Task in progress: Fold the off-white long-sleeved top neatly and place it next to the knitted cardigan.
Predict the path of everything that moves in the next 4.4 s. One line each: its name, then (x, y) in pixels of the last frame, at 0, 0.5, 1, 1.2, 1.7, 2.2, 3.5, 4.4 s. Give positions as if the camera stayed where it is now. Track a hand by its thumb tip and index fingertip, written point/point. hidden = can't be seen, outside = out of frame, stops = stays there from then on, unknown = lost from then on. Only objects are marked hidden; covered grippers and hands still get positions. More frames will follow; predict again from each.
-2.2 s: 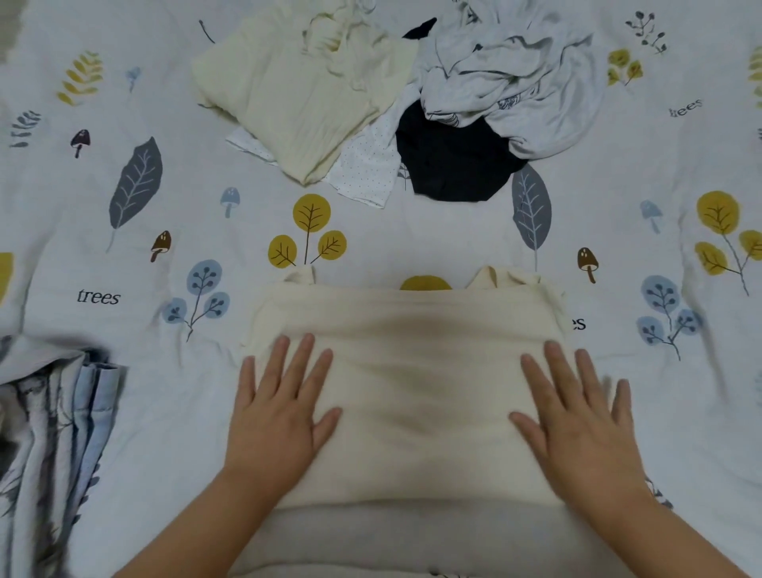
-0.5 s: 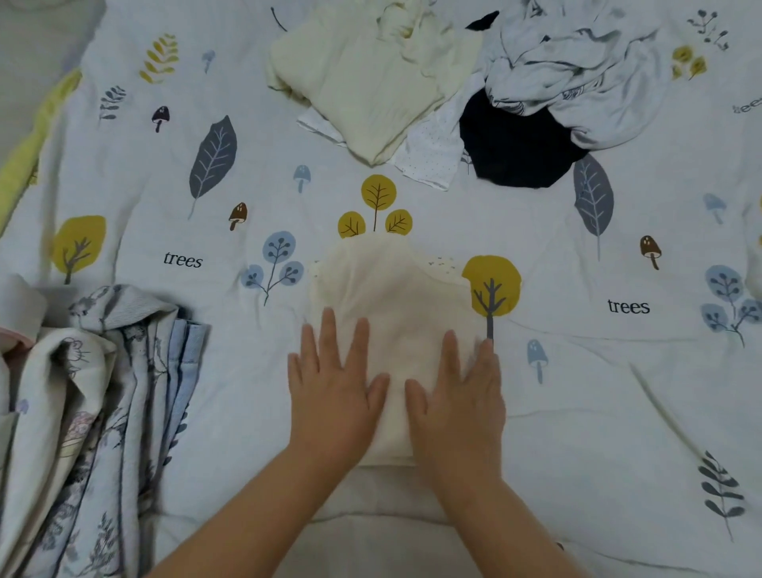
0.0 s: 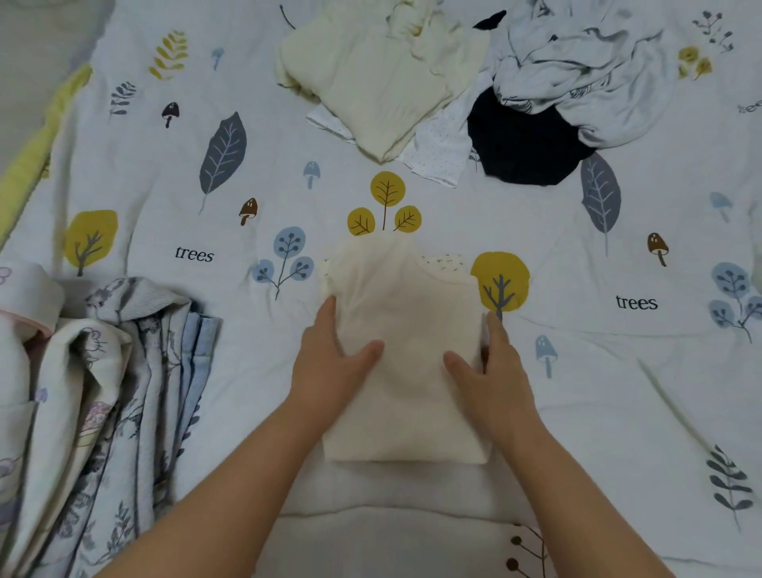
off-white long-sleeved top: (405, 352) (409, 401) outside hidden hidden outside outside outside
left hand: (385, 338)/(333, 290) (389, 390)/(362, 332) unknown
right hand: (442, 349)/(483, 304) (456, 409)/(458, 352) outside/(349, 362) unknown

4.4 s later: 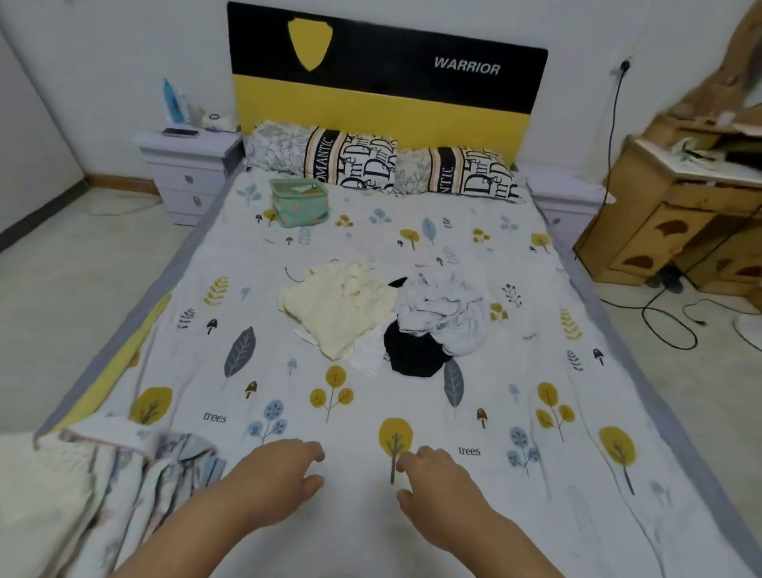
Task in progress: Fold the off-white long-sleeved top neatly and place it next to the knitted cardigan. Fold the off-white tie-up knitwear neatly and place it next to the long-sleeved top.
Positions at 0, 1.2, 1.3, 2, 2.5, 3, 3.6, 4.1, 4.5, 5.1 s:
off-white ribbed knit top with brown laces: (337, 304) (337, 304) (338, 302) (340, 319) (344, 255) (398, 213) (412, 283) (367, 310) (299, 338) (380, 378)
left hand: (328, 464)/(333, 440) (338, 354)/(330, 325) (330, 347)/(330, 333) (328, 335)/(334, 325) (251, 127)/(287, 111) outside outside outside outside (168, 249)/(147, 221)
right hand: (402, 474)/(397, 455) (350, 353)/(341, 325) (349, 356)/(337, 333) (364, 306)/(357, 300) (368, 135)/(382, 142) outside outside (478, 116)/(487, 165) (525, 321)/(533, 328) (622, 244)/(614, 278)

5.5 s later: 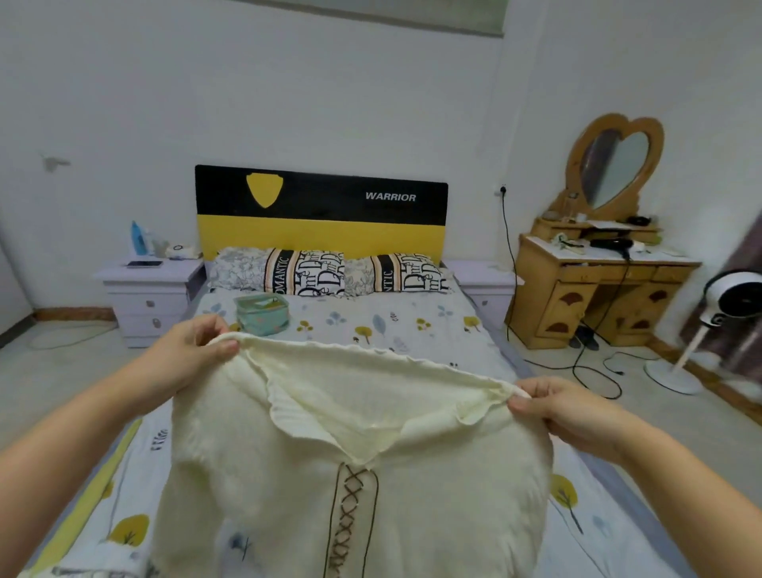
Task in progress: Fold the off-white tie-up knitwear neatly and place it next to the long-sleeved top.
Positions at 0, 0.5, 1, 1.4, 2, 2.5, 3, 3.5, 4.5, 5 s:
off-white ribbed knit top with brown laces: (354, 495) outside outside (420, 568) (385, 525) (379, 554) (378, 544) (376, 545) (380, 567) (382, 574)
left hand: (239, 343)/(230, 350) (265, 408)/(261, 432) (316, 353)/(315, 392) (321, 421)/(315, 438) (327, 433)/(323, 443) (318, 484)/(305, 476) (322, 467)/(304, 457) (306, 446)/(299, 438) outside outside
right hand: (493, 404)/(500, 421) (601, 439)/(612, 466) (727, 376)/(721, 402) (499, 430)/(514, 452) (440, 437)/(442, 443) (419, 476)/(433, 474) (448, 452)/(454, 442) (433, 441)/(439, 434) (409, 567)/(406, 572) (393, 524)/(399, 500)

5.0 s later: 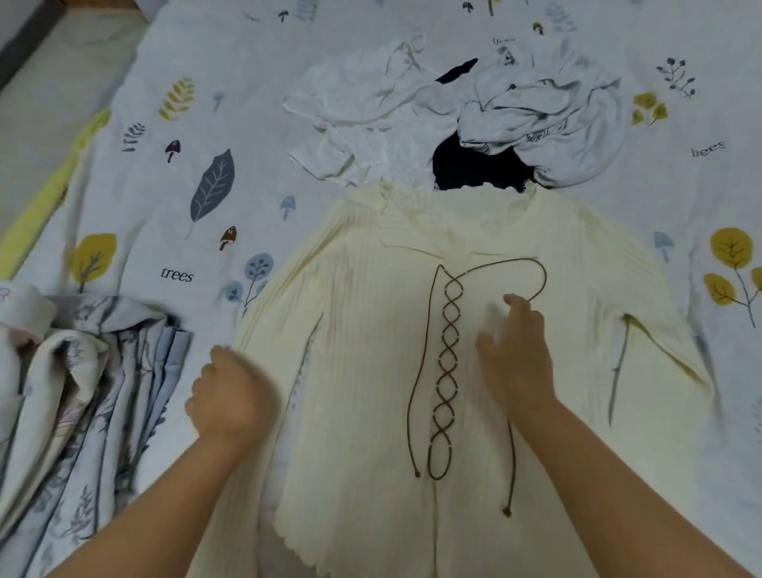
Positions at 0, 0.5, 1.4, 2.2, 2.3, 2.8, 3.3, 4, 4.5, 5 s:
off-white ribbed knit top with brown laces: (448, 381) (455, 382) (469, 370) (452, 355) (453, 353) (454, 356) (453, 363) (467, 371) (462, 371) (439, 373)
left hand: (236, 367)/(228, 371) (345, 313)/(347, 312) (365, 300)/(373, 279) (365, 240)/(373, 235) (356, 207)/(352, 207) (370, 193)/(357, 185) (481, 367)/(461, 334) (550, 424)/(544, 387) (520, 362)/(534, 372) (467, 387)/(452, 397)
right hand: (484, 329)/(503, 292) (244, 435)/(282, 331) (475, 372)/(458, 377) (530, 474)/(536, 447) (550, 494)/(536, 456) (570, 460)/(575, 451) (490, 408)/(509, 375) (756, 478)/outside (558, 431)/(538, 409) (510, 460)/(503, 422)

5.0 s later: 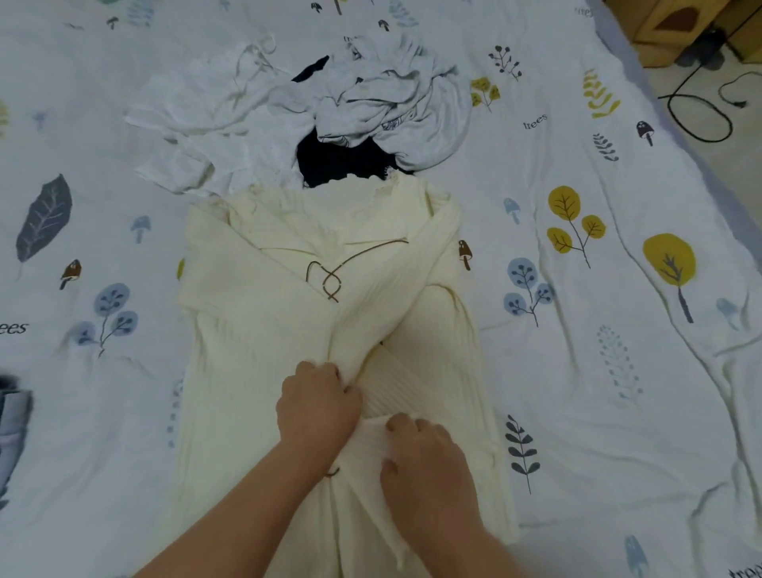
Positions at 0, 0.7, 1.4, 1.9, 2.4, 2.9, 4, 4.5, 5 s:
off-white ribbed knit top with brown laces: (333, 369) (336, 364) (342, 361) (350, 364) (352, 367) (352, 367) (341, 266) (339, 258) (344, 271)
left hand: (352, 377)/(337, 391) (238, 372)/(226, 394) (252, 396)/(215, 411) (254, 415)/(231, 411) (287, 395)/(290, 352) (240, 550)/(248, 455) (198, 161)/(202, 169) (187, 199)/(166, 184) (186, 245)/(176, 234)
right hand: (394, 438)/(386, 402) (429, 295)/(418, 266) (468, 272)/(443, 236) (456, 213)/(450, 180) (378, 296)/(390, 258) (552, 480)/(449, 406) (437, 199)/(434, 193) (451, 220)/(473, 199) (455, 227)/(465, 228)

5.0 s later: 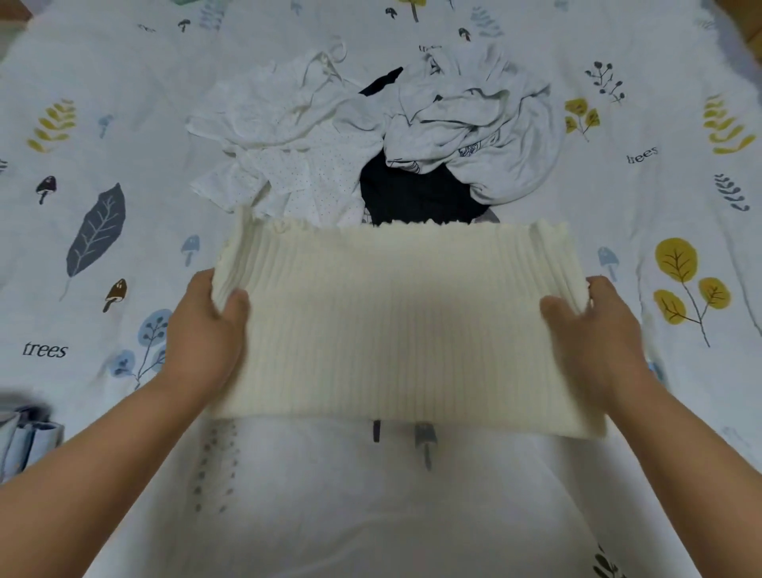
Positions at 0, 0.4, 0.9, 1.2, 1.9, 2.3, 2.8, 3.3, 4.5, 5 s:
off-white ribbed knit top with brown laces: (405, 322) (402, 444) (397, 438) (397, 438) (403, 446) (286, 490) (286, 441) (295, 442) hidden hidden
left hand: (236, 286)/(226, 269) (248, 418)/(206, 409) (353, 451)/(321, 390) (356, 480)/(337, 433) (393, 471)/(394, 423) (259, 347)/(321, 367) (244, 410)/(193, 356) (264, 450)/(210, 395) unknown
right hand: (551, 291)/(561, 291) (543, 405)/(568, 384) (484, 403)/(524, 356) (438, 474)/(458, 425) (550, 476)/(557, 451) (315, 524)/(325, 442) (315, 432)/(355, 370) (309, 480)/(343, 422) unknown

